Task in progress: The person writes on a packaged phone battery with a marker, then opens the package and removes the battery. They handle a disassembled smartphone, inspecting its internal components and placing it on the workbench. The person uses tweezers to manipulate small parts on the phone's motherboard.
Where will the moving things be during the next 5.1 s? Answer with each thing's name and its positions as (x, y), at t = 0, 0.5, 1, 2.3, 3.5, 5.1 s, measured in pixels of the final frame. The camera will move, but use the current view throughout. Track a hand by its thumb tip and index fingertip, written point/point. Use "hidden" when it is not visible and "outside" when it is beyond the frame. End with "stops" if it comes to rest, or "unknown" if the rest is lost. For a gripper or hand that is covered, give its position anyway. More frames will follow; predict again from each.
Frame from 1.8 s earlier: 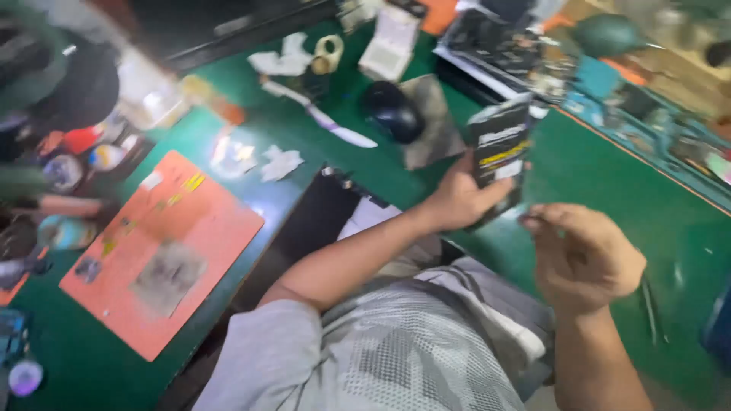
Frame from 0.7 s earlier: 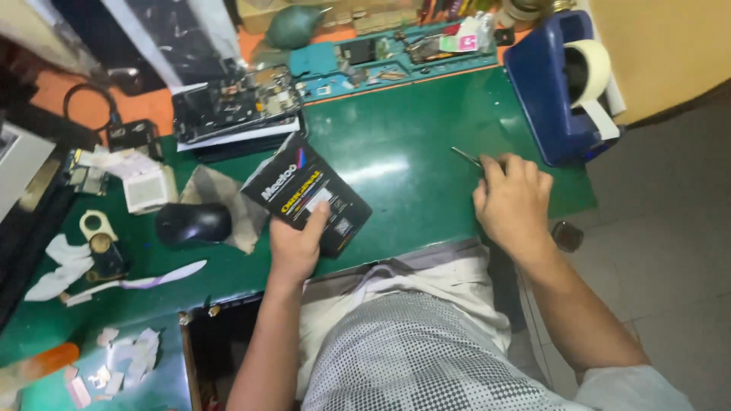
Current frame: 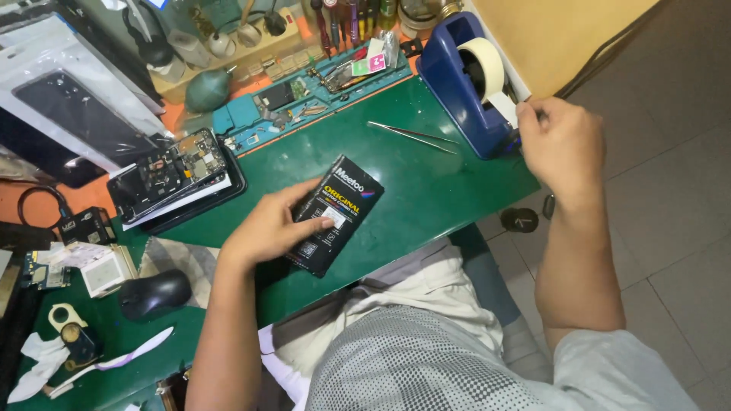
black Meetoo package: (335, 215) (349, 204) (349, 208) (330, 215) (318, 204) (308, 198)
piece of masking tape: (505, 110) (519, 111) hidden (307, 217) (313, 204) (296, 203)
left hand: (330, 223)/(332, 182) (337, 216)/(323, 164) (340, 249)/(303, 190) (311, 243)/(316, 224) (321, 243)/(302, 204) (304, 237)/(287, 204)
right hand: (528, 107)/(523, 121) (534, 98)/(530, 105) (503, 154)/(502, 162) (330, 268)/(318, 216) (341, 255)/(324, 208) unknown

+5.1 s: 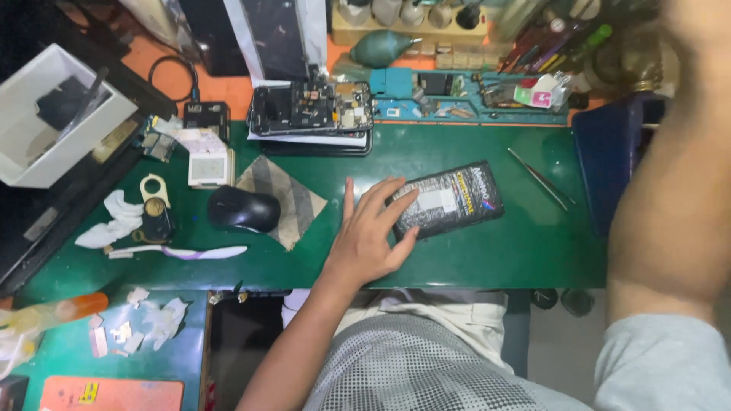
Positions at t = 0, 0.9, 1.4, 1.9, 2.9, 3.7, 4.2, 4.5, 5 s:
white marker pen: hidden (485, 282) (672, 277) (476, 207) (482, 216) (485, 213) (492, 214) (500, 213) (490, 222)
left hand: (417, 232)/(418, 196) (455, 301)/(422, 290) (434, 303)/(403, 305) (426, 244)/(401, 217) (427, 244)/(402, 225) stops

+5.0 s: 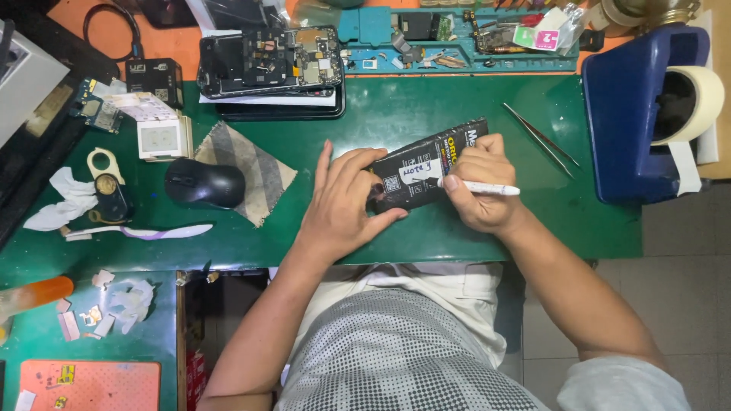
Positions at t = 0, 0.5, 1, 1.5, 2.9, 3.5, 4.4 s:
white marker pen: (474, 186) (468, 185) (474, 185) (480, 185) (509, 177) (466, 189) (446, 204)
left hand: (405, 213)/(376, 193) (405, 213)/(376, 193) (405, 214)/(376, 194) (406, 213)/(377, 193) (406, 213)/(376, 194) (403, 206)/(393, 194) (406, 213)/(408, 190)
right hand: (447, 173)/(453, 194) (443, 173)/(450, 193) (450, 170)/(455, 191) (456, 169)/(461, 191) (478, 161)/(478, 186) (435, 190)/(439, 203) (415, 206)/(424, 212)

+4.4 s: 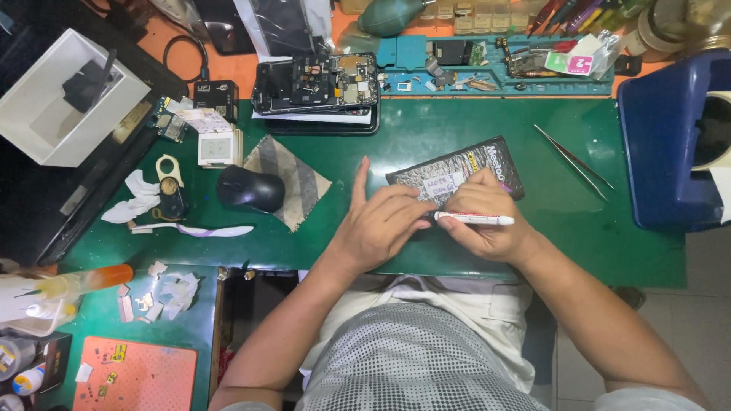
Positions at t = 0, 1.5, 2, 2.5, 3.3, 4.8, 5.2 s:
black Meetoo package: (455, 177) (455, 177) (455, 177) (455, 177) (464, 174) (417, 129) (395, 170)
white marker pen: (471, 218) (683, 27) hidden hidden hidden hidden hidden
piece of masking tape: (442, 184) (442, 184) (442, 184) (442, 184) (446, 185) (423, 157) (395, 189)
left hand: (431, 224)/(434, 203) (443, 230)/(420, 157) (440, 230)/(419, 149) (438, 230)/(419, 151) (464, 222)/(446, 132) (425, 168)/(410, 150) (390, 202)/(379, 180)
right hand: (440, 218)/(448, 225) (656, 37)/(681, 17) unknown

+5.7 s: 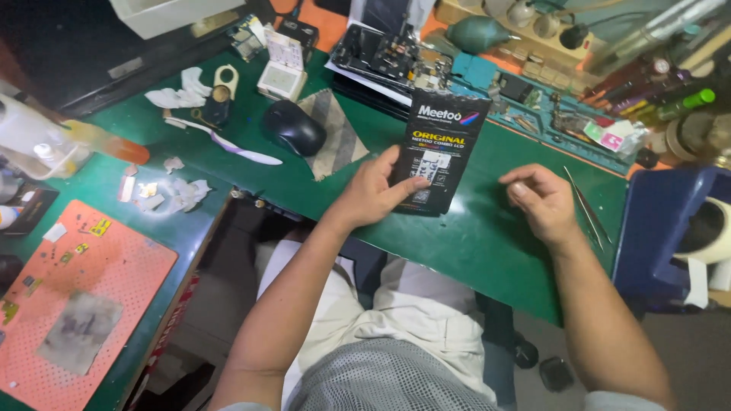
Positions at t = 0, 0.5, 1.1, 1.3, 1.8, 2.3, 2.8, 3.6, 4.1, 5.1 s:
black Meetoo package: (439, 152) (496, 188) (517, 175) (510, 183) (522, 173) (540, 163) (556, 159) stops
piece of masking tape: (427, 174) (497, 201) (530, 192) hidden hidden hidden hidden hidden hidden (630, 113)
disassembled smartphone with exposed motherboard: (388, 63) (388, 63) (388, 63) (388, 63) (388, 63) (388, 63) (388, 63) (398, 61) (398, 59) (442, 202)
black motherboard cover plate: (392, 57) (392, 57) (392, 57) (392, 57) (392, 57) (392, 57) (392, 57) (398, 51) (401, 48) (449, 190)
left hand: (432, 183)/(425, 167) (442, 206)/(442, 167) (434, 202)/(438, 187) (433, 201)/(439, 187) (422, 188)/(429, 175) (426, 187)/(431, 181) (428, 148)/(437, 130) (380, 85)/(423, 5) (382, 85)/(426, 2) (421, 224)/(464, 160)
right hand: (515, 186)/(504, 174) (510, 175)/(506, 158) (496, 199)/(531, 149) (505, 212)/(521, 156) (516, 201)/(527, 142) (516, 193)/(523, 137) (515, 193)/(534, 139) (505, 179)/(535, 134) (507, 179)/(535, 135) (474, 240)/(506, 178)

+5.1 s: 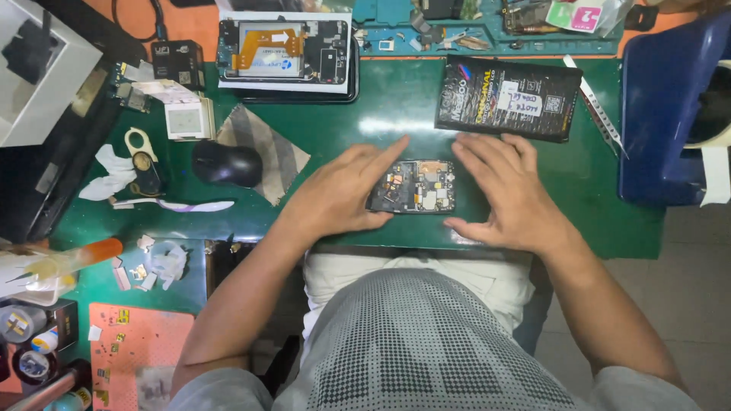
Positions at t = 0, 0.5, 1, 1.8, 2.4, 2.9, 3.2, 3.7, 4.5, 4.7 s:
black Meetoo package: (507, 98) (507, 98) (507, 98) (492, 105) (521, 113) (521, 113) (515, 106) (516, 112) (547, 82) (547, 82)
metal tweezers: (596, 107) (596, 107) (596, 107) (596, 107) (581, 87) (508, 112) (473, 162) (473, 162) (470, 157) (538, 116)
piece of masking tape: (521, 103) (521, 103) (521, 103) (521, 103) (521, 103) (533, 113) (538, 118) (531, 125) (563, 83) (563, 83)
black motherboard cover plate: (394, 186) (390, 187) (382, 141) (403, 115) (412, 109) (407, 106) stops
left hand: (384, 222)/(402, 140) (388, 224)/(393, 139) (392, 179)/(379, 100) (410, 144)/(407, 67) (409, 129)/(417, 62) (409, 129)/(417, 68) (409, 135)/(417, 73) (410, 214)/(427, 154) (393, 227)/(416, 151) (401, 226)/(407, 142)
right hand: (441, 222)/(452, 146) (439, 214)/(443, 157) (437, 218)/(442, 162) (487, 143)/(506, 84) (558, 130)/(576, 97) (521, 147)/(522, 118) (507, 144)/(519, 116) (514, 158)/(546, 119) (486, 185)/(501, 183) (546, 142)/(557, 140)

